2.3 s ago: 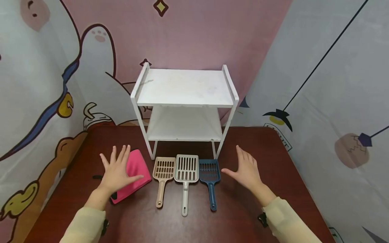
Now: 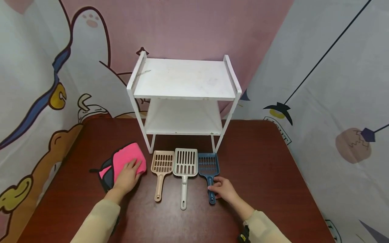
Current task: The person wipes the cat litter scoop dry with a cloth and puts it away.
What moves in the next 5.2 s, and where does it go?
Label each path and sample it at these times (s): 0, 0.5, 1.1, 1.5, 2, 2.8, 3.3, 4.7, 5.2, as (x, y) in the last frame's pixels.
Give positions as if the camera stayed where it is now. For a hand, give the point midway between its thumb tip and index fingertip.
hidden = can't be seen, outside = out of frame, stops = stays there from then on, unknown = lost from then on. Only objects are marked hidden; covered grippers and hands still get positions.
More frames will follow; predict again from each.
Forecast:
pink cloth with dark edge: (125, 165) (123, 162) (122, 167) (123, 169) (121, 165) (135, 164) (158, 164) (179, 175) (166, 171)
blue litter scoop: (209, 173) (211, 173) (221, 171) (227, 169) (223, 169) (218, 168) (210, 169) (203, 174) (203, 177)
left hand: (145, 167) (137, 163) (132, 163) (127, 163) (119, 151) (137, 151) (161, 150) (192, 178) (179, 156)
right hand: (215, 184) (218, 185) (232, 180) (242, 175) (238, 174) (233, 173) (226, 173) (217, 176) (221, 177)

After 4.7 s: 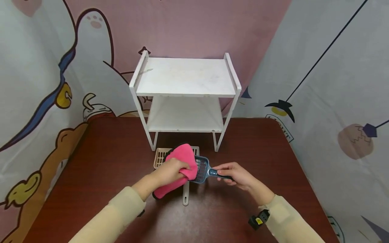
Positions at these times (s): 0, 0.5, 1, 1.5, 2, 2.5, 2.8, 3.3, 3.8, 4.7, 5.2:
pink cloth with dark edge: (179, 169) (167, 164) (182, 165) (177, 161) (161, 157) (174, 161) (180, 167) (167, 165) (161, 161) (175, 158) (177, 156)
blue litter scoop: (204, 171) (204, 174) (201, 176) (199, 169) (199, 170) (198, 173) (198, 174) (203, 171) (207, 163) (202, 166) (201, 162)
left hand: (194, 174) (180, 153) (205, 165) (194, 161) (170, 143) (192, 150) (200, 158) (184, 153) (171, 146) (191, 160) (187, 149)

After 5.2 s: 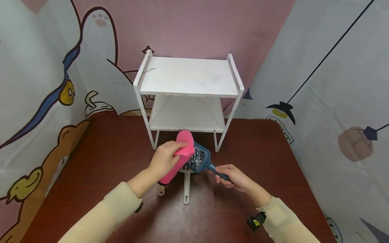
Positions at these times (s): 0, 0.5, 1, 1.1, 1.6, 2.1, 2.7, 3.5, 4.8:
pink cloth with dark edge: (179, 155) (184, 161) (169, 157) (167, 154) (157, 153) (149, 153) (139, 148) (136, 150) (139, 151)
blue litter scoop: (202, 161) (200, 169) (202, 160) (204, 158) (208, 156) (210, 149) (213, 138) (215, 100) (216, 85)
left hand: (189, 148) (202, 159) (175, 141) (172, 139) (158, 136) (149, 133) (135, 129) (128, 131) (134, 132)
right hand: (216, 172) (212, 175) (220, 172) (221, 170) (227, 168) (233, 158) (237, 145) (240, 110) (238, 101)

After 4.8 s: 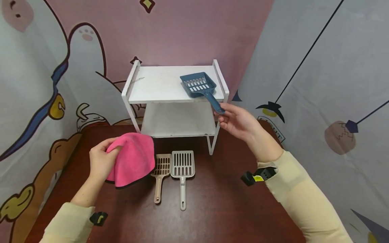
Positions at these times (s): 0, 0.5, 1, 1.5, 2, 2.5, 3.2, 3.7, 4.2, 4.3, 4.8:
pink cloth with dark edge: (131, 159) (130, 160) (130, 160) (130, 161) (129, 159) (129, 158) (127, 159) (128, 160) (127, 162) stops
blue litter scoop: (202, 90) (202, 83) (204, 81) (204, 80) (204, 76) stops
right hand: (223, 104) (216, 98) (217, 100) (213, 100) (216, 92) (219, 106) (201, 164) (194, 176) (188, 180) stops

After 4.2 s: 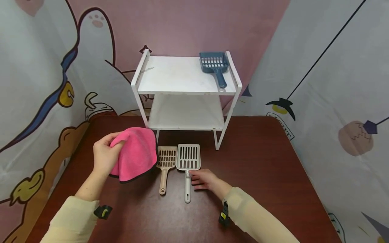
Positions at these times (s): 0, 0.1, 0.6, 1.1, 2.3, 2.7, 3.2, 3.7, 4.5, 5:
pink cloth with dark edge: (134, 153) (134, 153) (132, 154) (134, 153) (139, 153) (148, 153) (170, 160) (168, 170) (152, 160) (160, 168)
white litter scoop: (188, 167) (188, 167) (188, 167) (192, 165) (200, 164) (195, 162) (194, 161) (191, 164) (192, 161) (188, 169)
left hand: (128, 135) (128, 135) (127, 136) (128, 134) (136, 133) (147, 134) (183, 159) (189, 171) (164, 158) (180, 153)
right hand: (194, 174) (193, 175) (191, 175) (195, 171) (212, 172) (209, 170) (204, 168) (202, 169) (205, 166) (199, 172)

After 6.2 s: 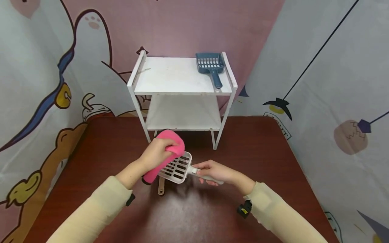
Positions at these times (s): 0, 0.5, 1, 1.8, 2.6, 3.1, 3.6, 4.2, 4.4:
pink cloth with dark edge: (165, 155) (164, 154) (151, 158) (157, 155) (153, 155) (170, 157) (159, 151) (160, 158) (162, 159)
white litter scoop: (184, 168) (184, 167) (189, 162) (189, 164) (188, 168) (196, 171) (191, 164) (192, 160) (193, 160)
left hand: (180, 149) (183, 156) (156, 140) (169, 145) (162, 144) (190, 170) (170, 155) (175, 160) (176, 160)
right hand: (197, 171) (197, 169) (207, 175) (204, 175) (206, 179) (205, 177) (209, 175) (208, 171) (209, 171)

